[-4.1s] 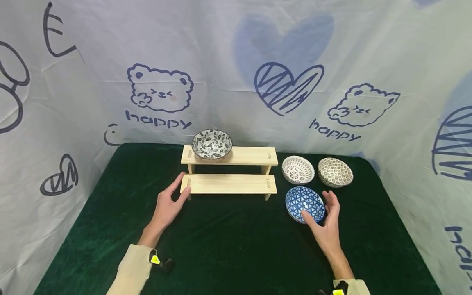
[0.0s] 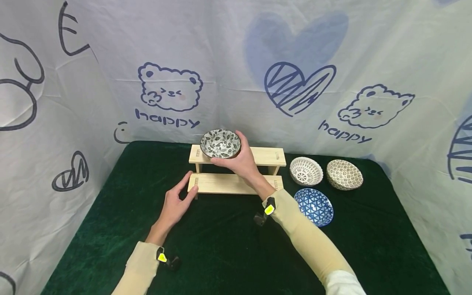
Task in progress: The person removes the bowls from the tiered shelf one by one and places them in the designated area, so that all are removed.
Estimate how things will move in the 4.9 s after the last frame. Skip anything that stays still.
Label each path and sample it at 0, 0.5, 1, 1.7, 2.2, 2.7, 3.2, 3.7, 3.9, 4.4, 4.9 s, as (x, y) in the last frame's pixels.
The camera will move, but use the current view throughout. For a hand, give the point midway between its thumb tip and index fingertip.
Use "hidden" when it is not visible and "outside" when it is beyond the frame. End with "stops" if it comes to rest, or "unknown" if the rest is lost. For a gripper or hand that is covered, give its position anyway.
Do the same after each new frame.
black and white floral bowl: (221, 144) (225, 145) (231, 149) (256, 161) (281, 169) (306, 180) (329, 188) (350, 196) (359, 198) (362, 208) (357, 209)
right hand: (225, 144) (228, 145) (235, 149) (258, 161) (282, 169) (305, 179) (326, 187) (346, 193) (353, 195) (356, 204) (352, 207)

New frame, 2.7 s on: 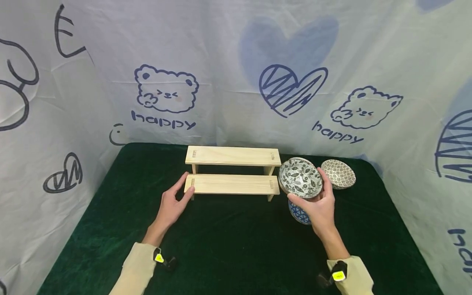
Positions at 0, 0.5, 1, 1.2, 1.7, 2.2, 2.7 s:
black and white floral bowl: (300, 179) (323, 187) (343, 194) (351, 196) (355, 206) (350, 207) hidden
right hand: (299, 178) (320, 186) (339, 192) (346, 194) (350, 203) (346, 205) unknown

